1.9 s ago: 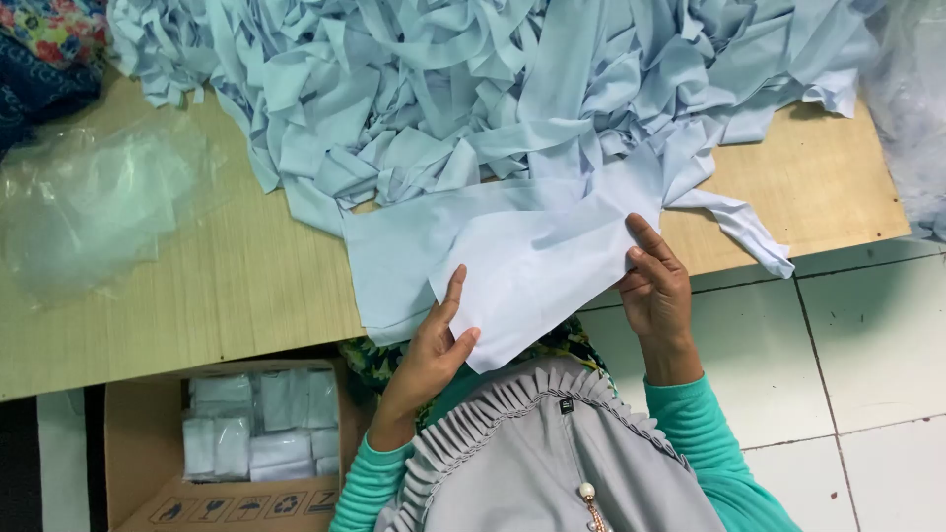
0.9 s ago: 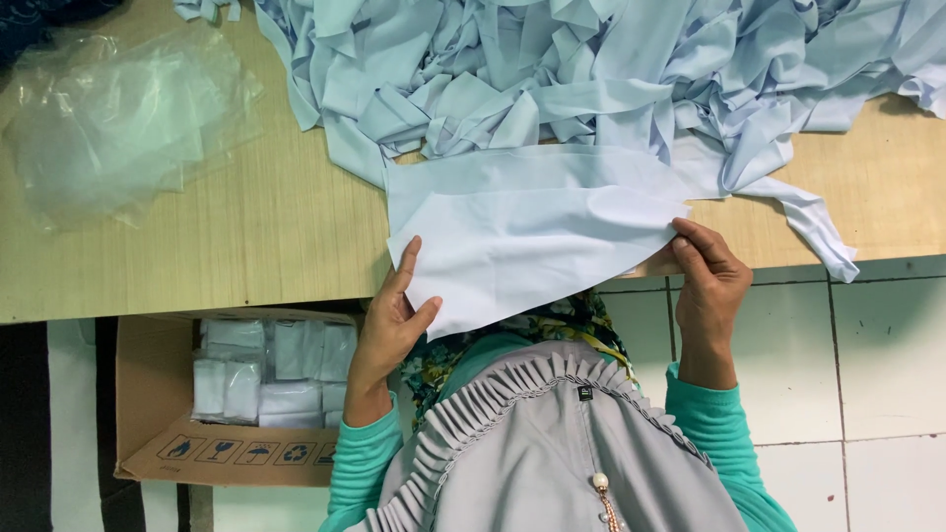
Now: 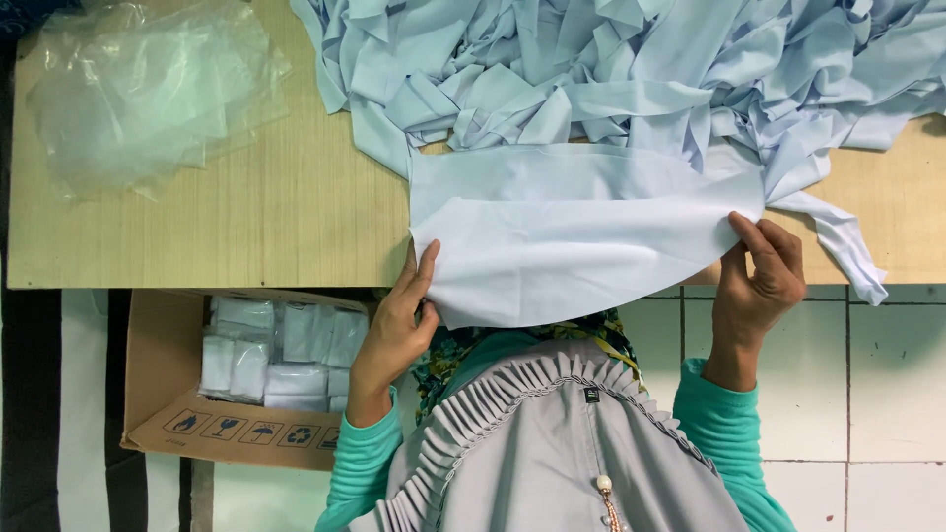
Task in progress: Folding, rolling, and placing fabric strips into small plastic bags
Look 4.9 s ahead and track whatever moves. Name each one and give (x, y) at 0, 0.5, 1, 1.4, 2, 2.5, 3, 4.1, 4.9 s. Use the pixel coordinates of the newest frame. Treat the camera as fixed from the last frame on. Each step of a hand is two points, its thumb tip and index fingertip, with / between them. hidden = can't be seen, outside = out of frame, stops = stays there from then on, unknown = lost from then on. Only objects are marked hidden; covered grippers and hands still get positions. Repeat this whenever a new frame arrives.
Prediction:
pale blue fabric strip: (562, 236) (563, 246) (567, 224) (570, 221) (558, 211) (548, 207) (551, 201) (555, 200) (548, 202)
left hand: (428, 303)/(435, 244) (435, 294)/(441, 285) (449, 244)/(445, 245) (439, 226)/(434, 200) (432, 180)/(426, 180) (416, 181)/(411, 180) (420, 172)/(412, 173) (416, 167)/(409, 165) (426, 169)/(434, 156)
right hand: (732, 232)/(740, 218) (780, 249)/(757, 247) (711, 176)/(707, 191) (706, 192)/(704, 186) (693, 187)/(694, 183) (686, 163)/(686, 158) (687, 154)/(687, 150) (693, 157)/(699, 141) (669, 172)/(672, 156)

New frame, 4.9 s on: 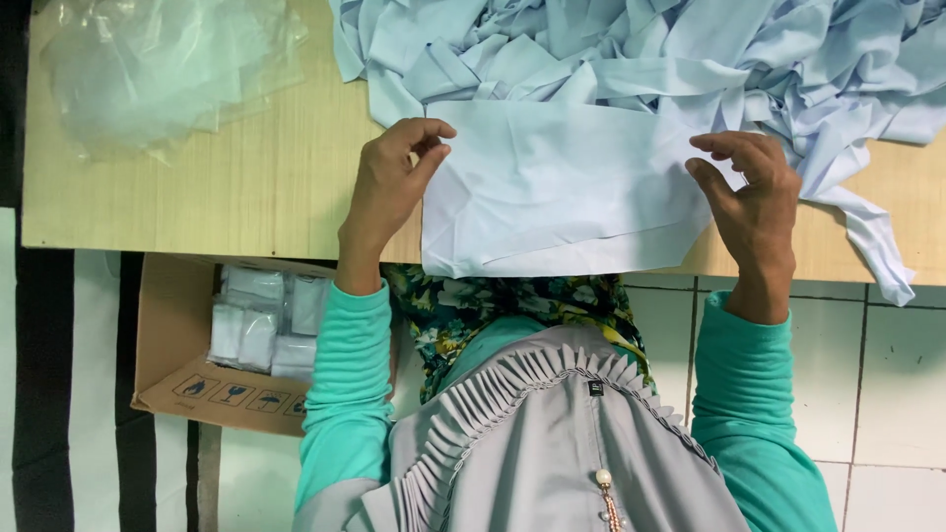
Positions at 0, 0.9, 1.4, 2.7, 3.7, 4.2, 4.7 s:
pale blue fabric strip: (565, 189) (570, 192) (561, 212) (566, 230) (563, 233) (563, 234) (551, 219)
left hand: (441, 149)/(450, 136) (511, 215)/(514, 201) (514, 181)/(539, 140) (460, 219)/(469, 225) (460, 273)/(478, 256) (460, 213)/(448, 196) (446, 181)/(442, 171)
right hand: (692, 163)/(697, 146) (604, 154)/(606, 125) (586, 175)/(587, 180) (671, 217)/(652, 217) (683, 216)/(652, 221) (696, 228)/(650, 220) (692, 218)/(646, 215)

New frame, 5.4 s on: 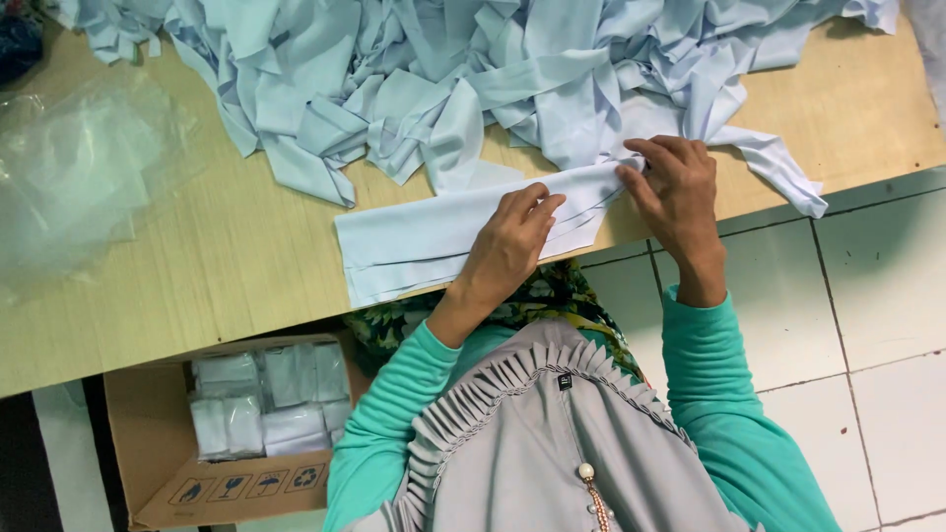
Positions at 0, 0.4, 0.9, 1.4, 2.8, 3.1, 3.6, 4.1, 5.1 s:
pale blue fabric strip: (476, 233) (477, 234) (467, 238) (462, 240) (455, 239) (450, 241) stops
left hand: (550, 217)/(562, 195) (577, 216)/(582, 181) (564, 215)/(573, 187) (560, 185)/(558, 156) (528, 198)/(537, 188) (528, 176)/(524, 201) (532, 177)/(531, 181) (514, 196)/(520, 183) (515, 183)/(500, 174)
right hand: (620, 165)/(629, 143) (607, 173)/(627, 171) (579, 185)/(583, 139) (569, 201)/(554, 130) (559, 202)/(574, 130) (540, 216)/(551, 145) (555, 214)/(554, 154) (560, 212)/(558, 159) (526, 233)/(525, 211)

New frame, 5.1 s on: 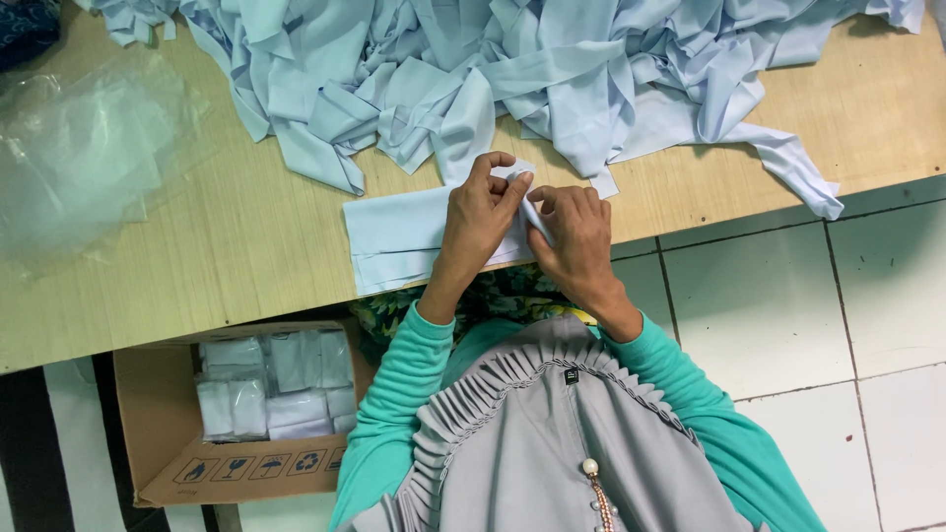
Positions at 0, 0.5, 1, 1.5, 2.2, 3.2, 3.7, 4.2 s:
pale blue fabric strip: (452, 232) (444, 232) (442, 232) (442, 232) (444, 229) (436, 191) stops
left hand: (526, 174)/(511, 164) (504, 175)/(508, 163) (498, 182)/(492, 169) (489, 174)/(490, 177) (421, 211)/(414, 188) (431, 238)/(407, 211) (426, 191)/(449, 191) (444, 194)/(438, 186)
right hand: (535, 225)/(536, 203) (522, 236)/(515, 215) (533, 237)/(517, 217) (509, 207)/(522, 188) (495, 209)/(522, 198) (403, 124)/(386, 109) stops

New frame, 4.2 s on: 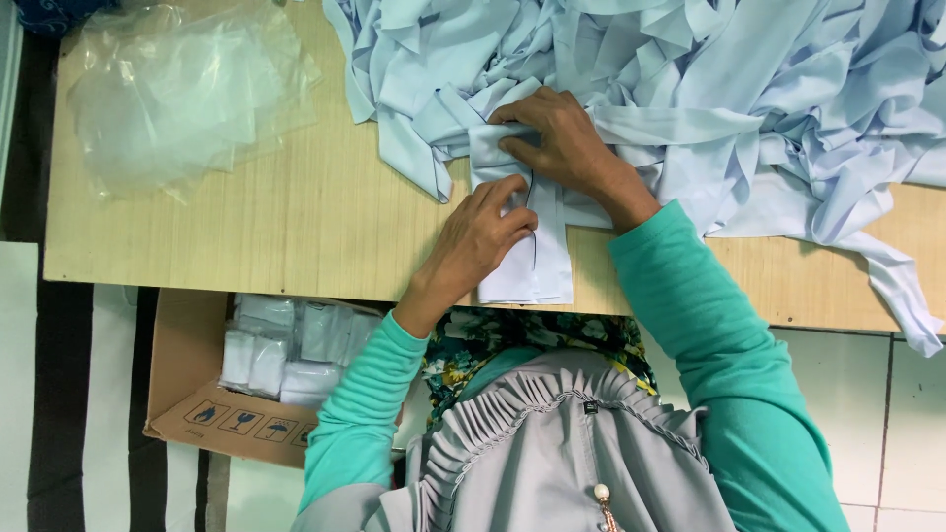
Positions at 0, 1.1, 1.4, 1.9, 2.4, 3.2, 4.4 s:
pale blue fabric strip: (522, 214) (519, 225) (519, 229) (522, 230) (521, 231) (522, 231) (521, 245)
left hand: (527, 226)/(526, 219) (525, 228)/(536, 218) (534, 231)/(542, 213) (543, 233)/(557, 211) (546, 235)/(564, 218) (508, 240)/(527, 227) (564, 276)/(546, 249)
right hand: (504, 144)/(494, 122) (509, 179)/(496, 164) (509, 185)/(493, 169) (491, 187)/(501, 181) (491, 195)/(485, 182) (492, 194)/(497, 160) (500, 226)/(498, 205)

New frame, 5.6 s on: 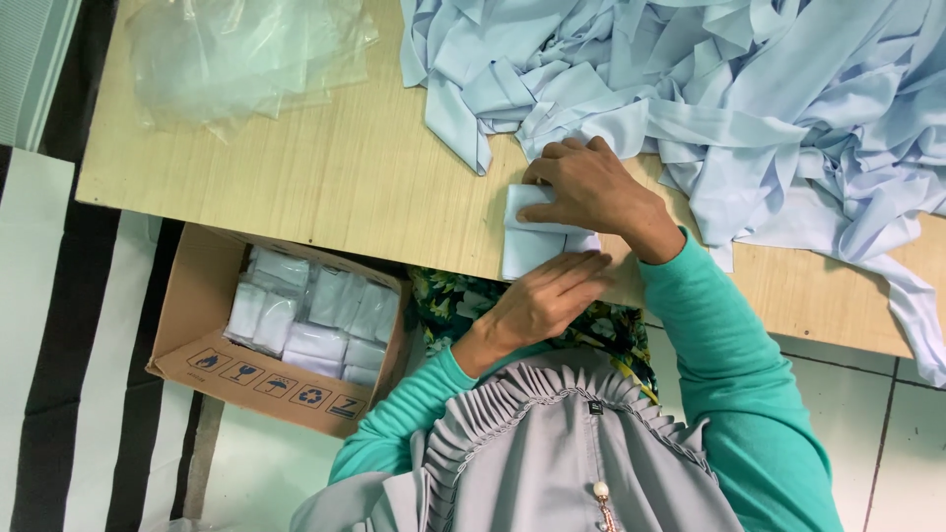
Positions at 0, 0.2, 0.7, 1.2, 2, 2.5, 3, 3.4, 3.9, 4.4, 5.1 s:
pale blue fabric strip: (550, 232) (555, 236) (552, 236) (551, 237) (550, 249) (549, 253) (551, 256) (554, 255) (552, 259) (542, 229) (553, 258)
left hand: (599, 292)/(616, 272) (525, 263)/(541, 248) (520, 218)/(522, 169) (522, 235)/(527, 188) (496, 253)/(528, 245) (521, 274)/(526, 255) (526, 283)/(528, 271) (528, 272)/(528, 261) (532, 281)/(524, 237) (530, 261)/(516, 235) (543, 295)/(549, 276)
right hand: (519, 217)/(537, 185) (520, 219)/(540, 189) (527, 225)/(535, 193) (540, 234)/(541, 201) (585, 231)/(570, 234) (601, 253)/(584, 262) (575, 279)/(551, 267) (591, 285)/(554, 272) (594, 281)/(571, 269) (578, 274)/(580, 249) (574, 278)/(586, 271)

